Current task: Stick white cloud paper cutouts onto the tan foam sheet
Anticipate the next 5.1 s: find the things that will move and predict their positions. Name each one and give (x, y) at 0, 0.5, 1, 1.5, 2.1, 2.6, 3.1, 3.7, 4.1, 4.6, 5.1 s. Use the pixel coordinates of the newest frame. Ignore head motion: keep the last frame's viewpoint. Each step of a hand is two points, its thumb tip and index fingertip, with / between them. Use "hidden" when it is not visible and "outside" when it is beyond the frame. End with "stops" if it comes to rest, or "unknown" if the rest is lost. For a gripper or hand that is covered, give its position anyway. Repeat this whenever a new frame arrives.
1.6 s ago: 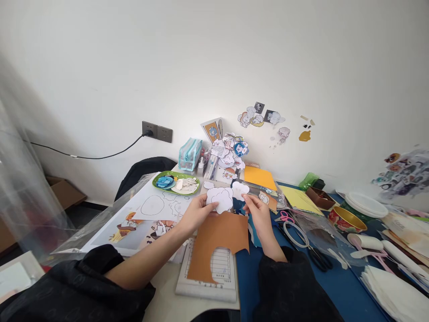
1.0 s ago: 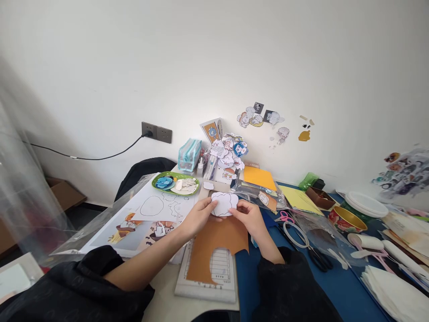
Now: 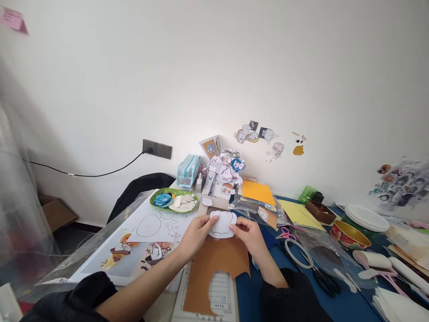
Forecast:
large white paper cutout: (222, 224) (224, 222) (215, 209) (208, 204) (203, 203) (208, 214) (196, 199) (209, 210) (211, 209) (215, 222) (214, 220)
scalloped white paper cutout: (222, 223) (224, 220) (215, 208) (208, 203) (213, 208) (224, 219) (236, 213) (239, 211) (235, 213) (227, 225) (227, 223)
small white cloud cutout: (232, 219) (231, 218) (231, 217) (234, 209) (231, 207) (235, 209) (239, 211) (242, 208) (238, 212) (229, 222) (230, 220)
left hand: (223, 215)/(223, 226) (225, 222)/(225, 221) (216, 211)/(216, 211) (209, 205)/(209, 206) (211, 210)/(206, 202) (222, 220)/(216, 217) (204, 203)/(180, 183) (209, 214)/(202, 185) (210, 215)/(217, 209) (227, 225)/(224, 228) (225, 222)/(222, 229)
right hand: (229, 225)/(232, 231) (233, 221)/(233, 229) (240, 217)/(235, 220) (245, 214)/(239, 215) (242, 217)/(234, 215) (229, 224)/(232, 224) (243, 216)/(244, 216) (245, 215)/(247, 215) (241, 217)/(244, 212) (234, 222)/(235, 223) (232, 223)/(233, 225)

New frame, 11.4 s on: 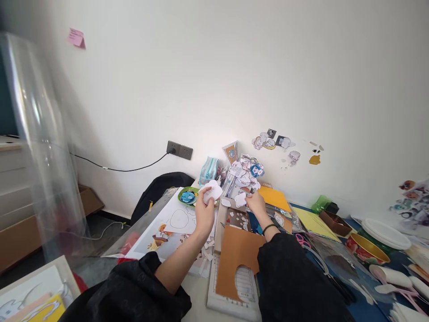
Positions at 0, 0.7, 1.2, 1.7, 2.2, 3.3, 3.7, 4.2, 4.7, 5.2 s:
large white paper cutout: (211, 191) (216, 194) (217, 193) (218, 194) (225, 197) (287, 222) (284, 222) (283, 222) (284, 218) (294, 217)
left hand: (213, 198)/(212, 188) (219, 200)/(210, 184) (219, 201)/(211, 185) (220, 199)/(212, 185) (224, 199)/(213, 188) (246, 216)/(238, 208) (246, 215)/(238, 208) (246, 216)/(239, 209) (246, 216)/(240, 210) (241, 210)/(237, 207)
right hand: (244, 196)/(246, 199) (238, 198)/(241, 196) (231, 201)/(234, 201) (227, 200)/(229, 202) (227, 199)/(229, 198) (295, 224)/(294, 229) (290, 225)/(288, 227) (289, 224)/(287, 227) (291, 221)/(289, 224) (297, 216)/(296, 225)

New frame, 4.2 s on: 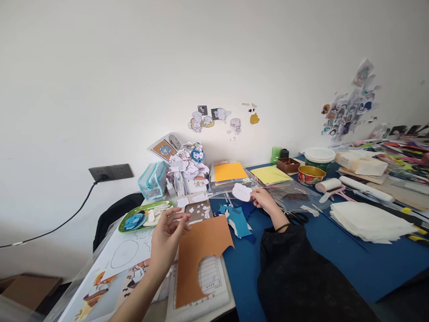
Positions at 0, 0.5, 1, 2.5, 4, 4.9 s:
large white paper cutout: (242, 192) (242, 189) (243, 185) (198, 239) (194, 241) (194, 241)
left hand: (185, 217)/(180, 212) (185, 216)/(181, 212) (177, 214)/(176, 211) (177, 224)/(181, 227) (179, 234)/(184, 225) (183, 232)/(187, 225)
right hand: (247, 191)/(248, 195) (248, 188)/(248, 191) (244, 184)/(247, 191) (205, 231)/(212, 236) (218, 216)/(222, 222) (219, 215)/(221, 222)

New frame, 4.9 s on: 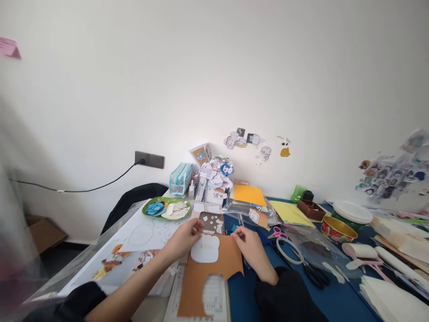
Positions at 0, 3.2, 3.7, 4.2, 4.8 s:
left hand: (200, 233)/(204, 228) (218, 204)/(216, 201) (217, 205)/(214, 203) (221, 200)/(219, 197) (239, 207)/(241, 205)
right hand: (235, 232)/(235, 239) (244, 227)/(241, 234) (245, 227)/(242, 235) (244, 226)/(242, 233) (250, 216)/(247, 222)

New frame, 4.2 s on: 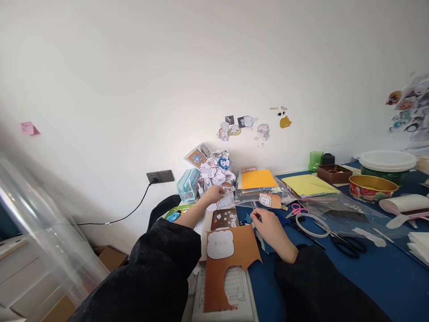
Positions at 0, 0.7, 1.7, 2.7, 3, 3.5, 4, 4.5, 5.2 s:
scalloped white paper cutout: hidden hidden hidden hidden hidden hidden (237, 213) (247, 236) (247, 242)
small white cloud cutout: hidden (250, 206) (253, 203) (245, 198) (217, 192) hidden hidden hidden hidden
left hand: (227, 195)/(226, 193) (244, 197)/(246, 195) (227, 198)/(225, 196) (242, 192)/(238, 197) (222, 191)/(219, 193) (220, 198)/(218, 199) (238, 214)/(238, 202) (226, 232)/(232, 230) (214, 228)/(218, 228)
right hand: (254, 214)/(253, 222) (254, 204)/(255, 211) (256, 202)/(259, 208) (257, 200)/(254, 204) (257, 201)/(254, 208) (257, 201)/(253, 209) (246, 211)/(246, 217) (248, 229)/(258, 236) (249, 236)/(257, 240)

